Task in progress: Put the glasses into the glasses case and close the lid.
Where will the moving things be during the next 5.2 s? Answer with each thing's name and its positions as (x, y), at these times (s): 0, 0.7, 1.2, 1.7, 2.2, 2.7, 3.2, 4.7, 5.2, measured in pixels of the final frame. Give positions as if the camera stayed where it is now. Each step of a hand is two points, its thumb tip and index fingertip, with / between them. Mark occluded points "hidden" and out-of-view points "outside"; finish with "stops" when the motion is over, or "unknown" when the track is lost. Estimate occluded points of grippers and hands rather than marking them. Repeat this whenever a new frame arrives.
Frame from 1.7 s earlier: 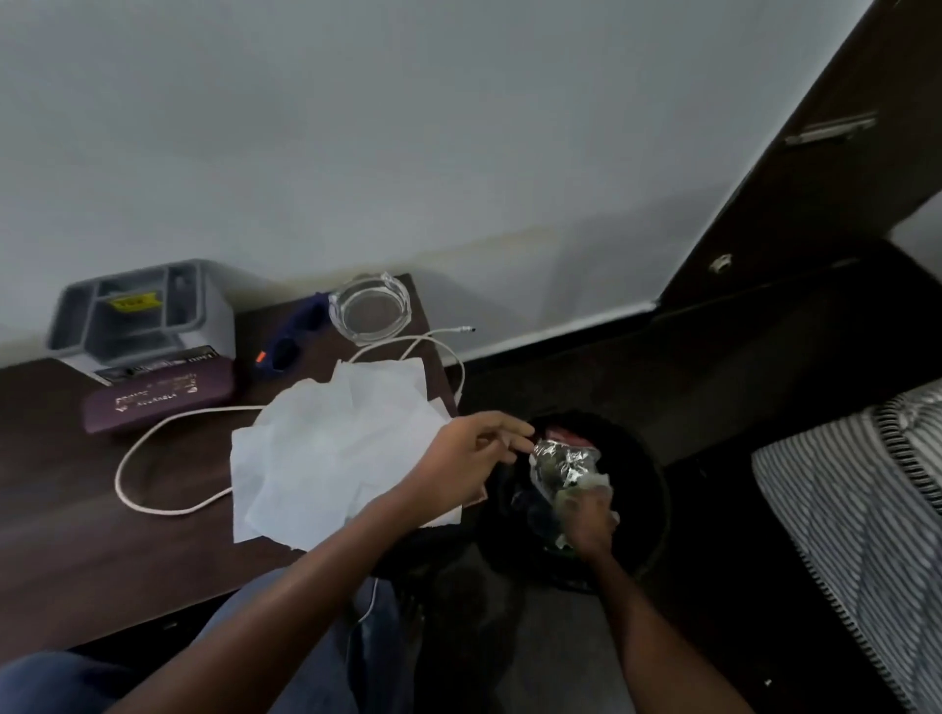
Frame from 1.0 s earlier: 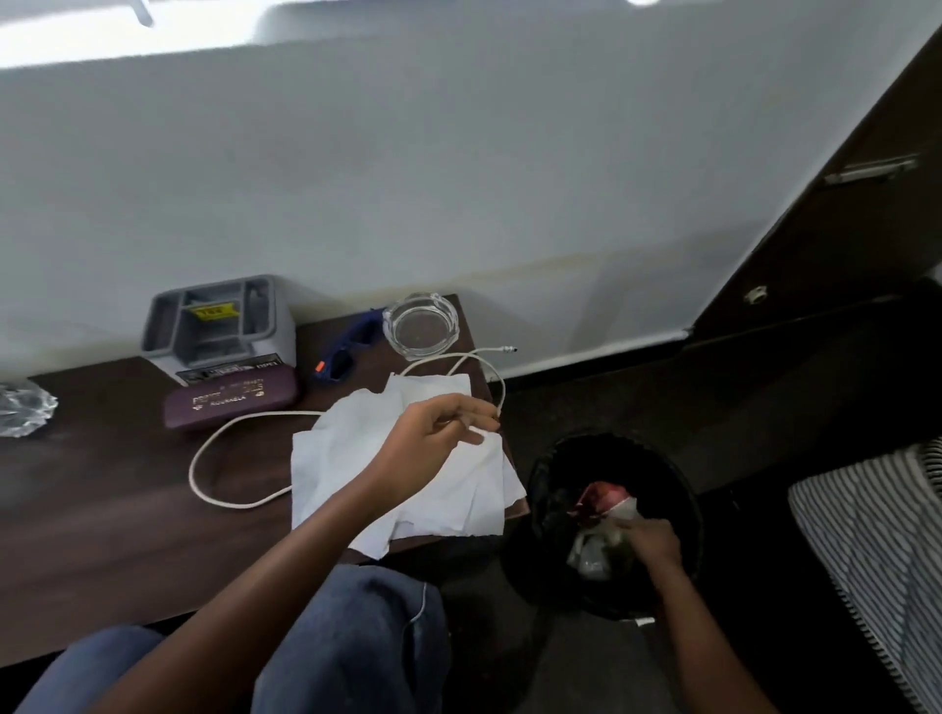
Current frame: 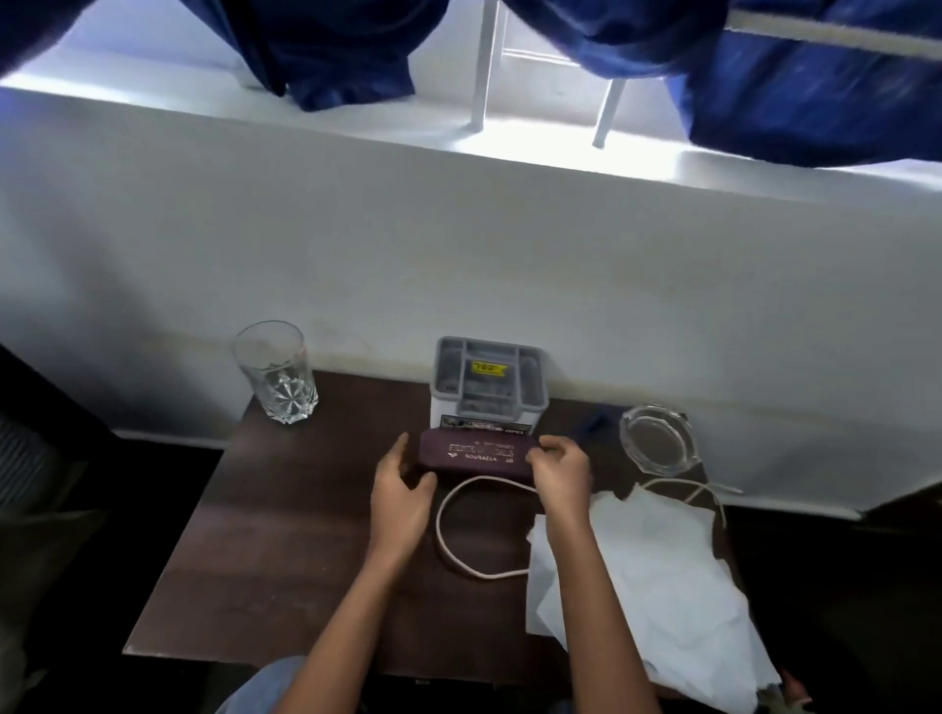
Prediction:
purple glasses case: (478, 452) (427, 447) (457, 455) (475, 464) (464, 474) (443, 467) (407, 467) (369, 559) (370, 558)
left hand: (431, 476)/(406, 434) (412, 444)/(387, 435) (424, 429)/(415, 441) (459, 460)/(463, 442) (437, 457)/(436, 438) (406, 439)/(414, 423) (357, 465)/(366, 448) (326, 508)/(325, 518) (327, 505)/(324, 510)
right hand: (533, 452)/(537, 439) (486, 420)/(480, 416) (497, 439)/(517, 408) (483, 432)/(518, 417) (468, 438)/(507, 433) (476, 433)/(499, 417) (458, 434)/(464, 410) (431, 572)/(432, 499) (444, 552)/(443, 496)

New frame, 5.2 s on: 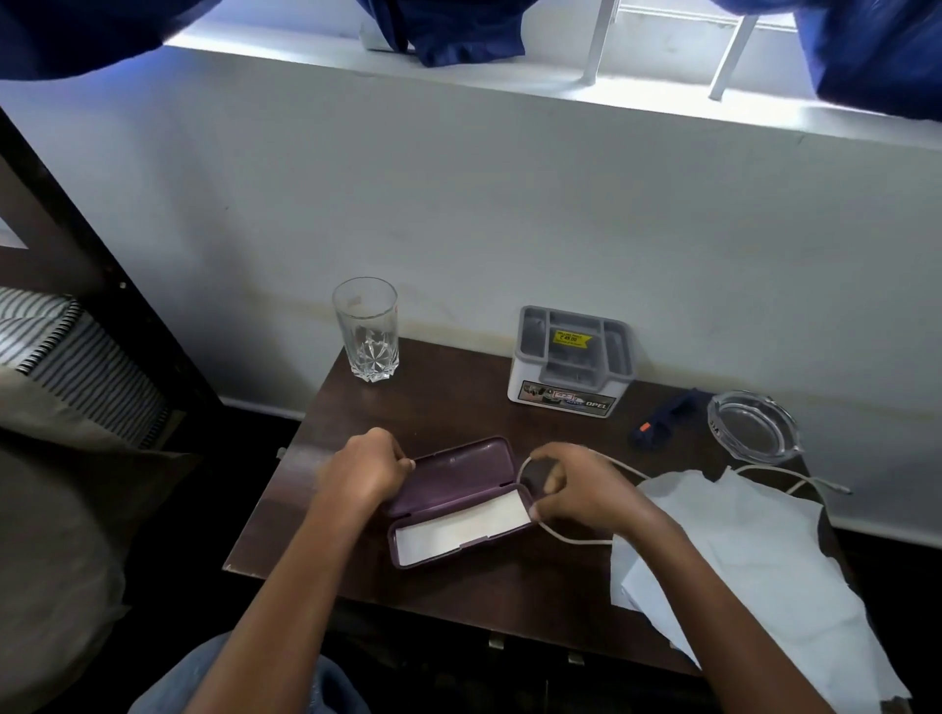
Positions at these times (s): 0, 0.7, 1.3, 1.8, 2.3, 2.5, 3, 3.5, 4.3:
blue sunglasses: (667, 418) (651, 403) (707, 332) (545, 378) (477, 465) (467, 504) (466, 522) stops
left hand: (410, 456)/(405, 462) (423, 409)/(430, 402) (447, 387)/(465, 383) (452, 366)/(455, 344) (447, 475)/(447, 468) (438, 510)/(447, 480) (435, 527)/(448, 507) (430, 526)/(443, 507) (367, 468)/(392, 467)
right hand: (527, 513)/(523, 460) (641, 443)/(649, 420) (707, 361)/(733, 328) (586, 385)/(580, 365) (513, 458)/(504, 451) (502, 482)/(495, 471) (501, 497)/(494, 492) (506, 494)/(498, 488) (529, 503)/(524, 503)

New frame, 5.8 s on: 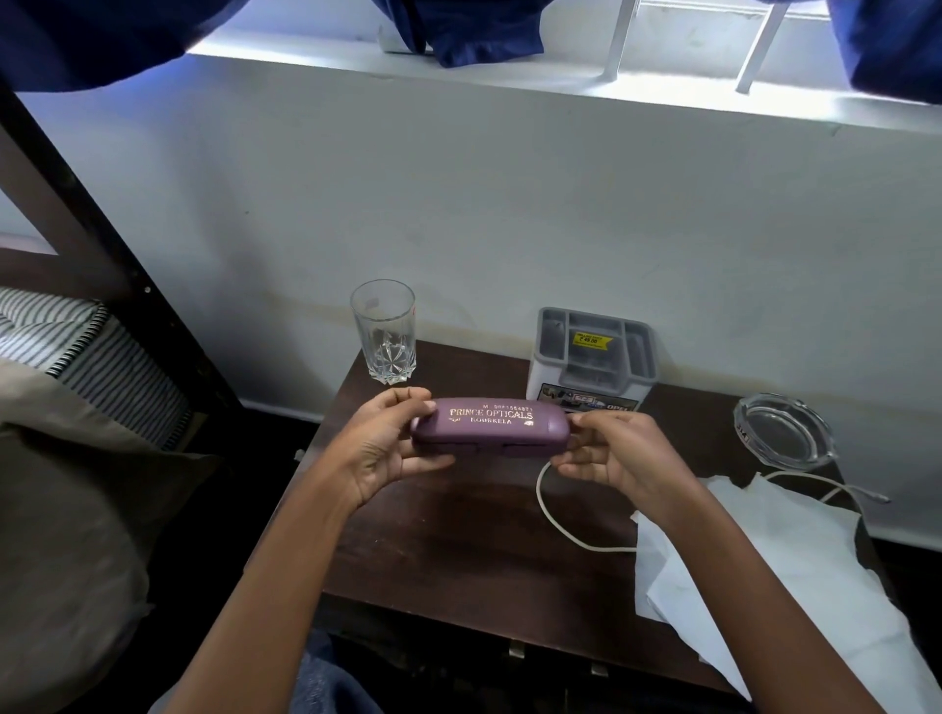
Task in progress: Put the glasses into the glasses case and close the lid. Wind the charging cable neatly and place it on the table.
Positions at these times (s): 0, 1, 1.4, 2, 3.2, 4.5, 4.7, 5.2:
purple glasses case: (490, 424) (503, 401) (503, 406) (566, 415) (583, 432) stops
white charging cable: (539, 493) (539, 493) (539, 493) (539, 493) (565, 510) (648, 559) (670, 641) hidden
left hand: (438, 407)/(432, 400) (443, 393)/(432, 380) (444, 400)/(434, 386) (496, 389)/(505, 409) (554, 485)/(536, 481) (648, 552)/(639, 564) (640, 623)/(627, 635) (639, 676)/(675, 669)
right hand: (571, 421)/(557, 426) (563, 413)/(560, 399) (560, 422)/(560, 404) (626, 423)/(633, 418) (742, 541)/(744, 526) (850, 476)/(853, 472) (934, 470)/outside outside

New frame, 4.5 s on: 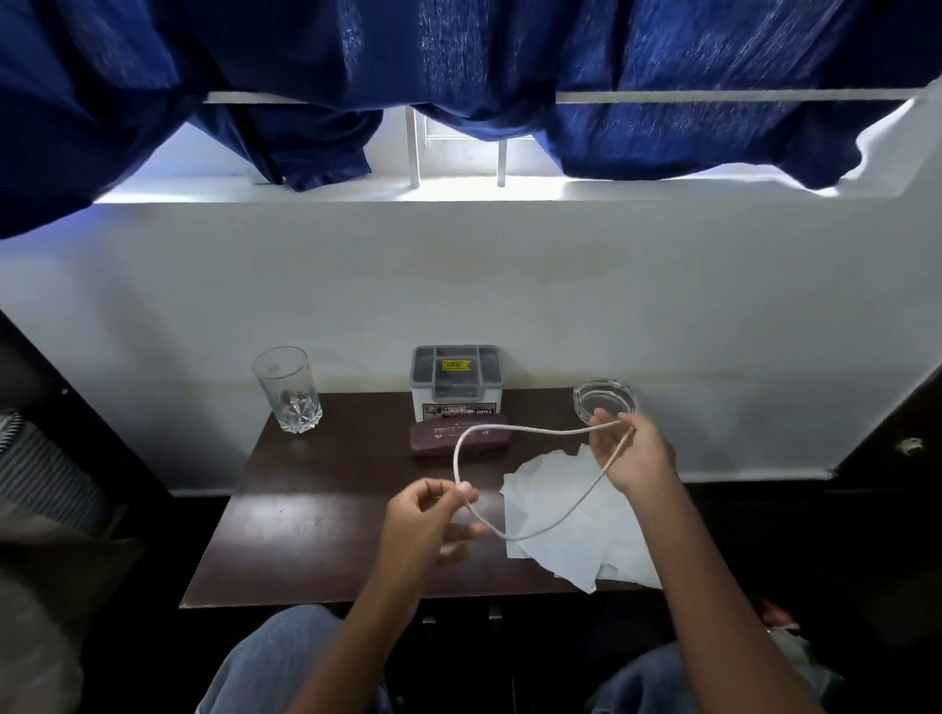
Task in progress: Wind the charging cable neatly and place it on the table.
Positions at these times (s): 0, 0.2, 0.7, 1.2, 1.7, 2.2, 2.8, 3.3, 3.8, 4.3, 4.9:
white charging cable: (462, 486) (468, 522) (644, 560) (561, 659) (585, 631) (385, 587) (355, 654) (446, 564) (401, 552) (313, 623) (391, 681)
left hand: (470, 486)/(466, 496) (477, 538)/(469, 549) (406, 513)/(413, 496) (407, 560)/(375, 520) (374, 559)/(381, 559) (223, 616)/(262, 535) (208, 548)/(195, 547) (383, 623)/(424, 615) (304, 580)/(311, 594) (190, 609)/(203, 562) (377, 556)/(387, 602)
right hand: (614, 417)/(612, 413) (631, 396)/(635, 388) (617, 297)/(589, 305) (493, 440)/(454, 435) (519, 452)/(506, 460) (488, 590)/(503, 568) (487, 653)/(472, 658) (519, 486)/(510, 490) (516, 528)/(524, 528) (497, 674)/(499, 653) (456, 688)/(445, 680)

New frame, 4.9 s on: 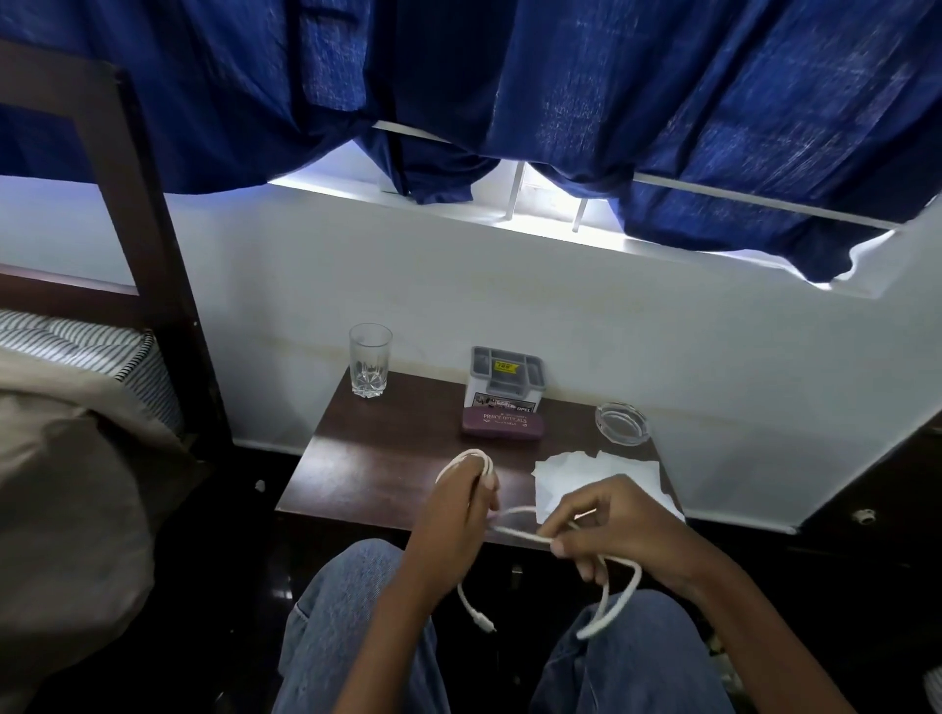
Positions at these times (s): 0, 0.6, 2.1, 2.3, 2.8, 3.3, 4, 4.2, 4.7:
white charging cable: (515, 530) (537, 459) (434, 522) (470, 554) (522, 484) (509, 524) (410, 476) (420, 470) (418, 496)
left hand: (489, 468)/(493, 498) (521, 484)/(513, 507) (330, 461)/(339, 460) (399, 460)/(408, 455) (493, 515)/(522, 540) (501, 504)/(505, 521) (374, 473)/(371, 468) (394, 459)/(389, 457) (384, 465)/(387, 467)
right hand: (550, 547)/(542, 543) (595, 464)/(574, 457) (561, 598)/(553, 597) (545, 592)/(529, 588) (585, 451)/(568, 460) (594, 463)/(579, 467) (569, 560)/(565, 539) (585, 527)/(573, 513) (567, 589)/(535, 578)

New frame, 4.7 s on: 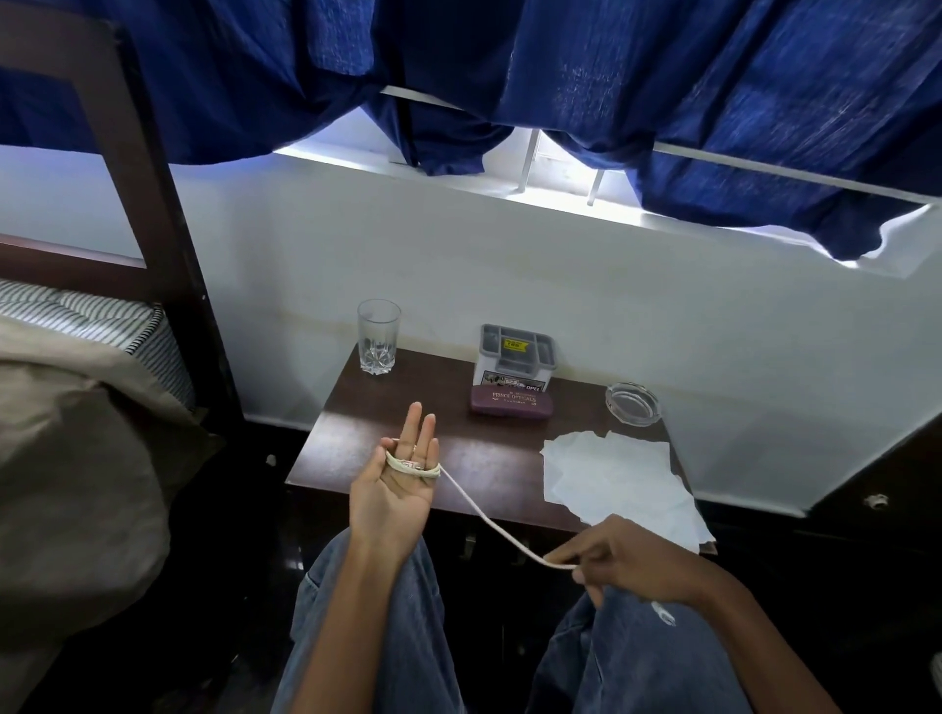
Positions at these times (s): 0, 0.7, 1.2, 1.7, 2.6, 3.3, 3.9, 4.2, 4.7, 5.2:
white charging cable: (427, 471) (531, 503) (524, 513) (537, 500) (523, 497) (502, 479) (499, 473) (492, 472) (494, 474) (520, 482)
left hand: (393, 441)/(396, 442) (530, 488)/(552, 518) (520, 466)/(511, 494) (520, 459)/(520, 483) (506, 458)/(510, 479) (474, 449)/(499, 474) (476, 457)/(513, 467) (470, 458)/(500, 467) (459, 451)/(471, 468) (485, 457)/(526, 470)
right hand: (575, 566)/(543, 555) (577, 469)/(548, 461) (591, 495)/(581, 480) (565, 463)/(568, 460) (535, 491)/(529, 488) (534, 518)/(524, 466) (487, 499)/(489, 482) (483, 520)/(469, 510) (580, 481)/(575, 478) (526, 490)/(526, 484)

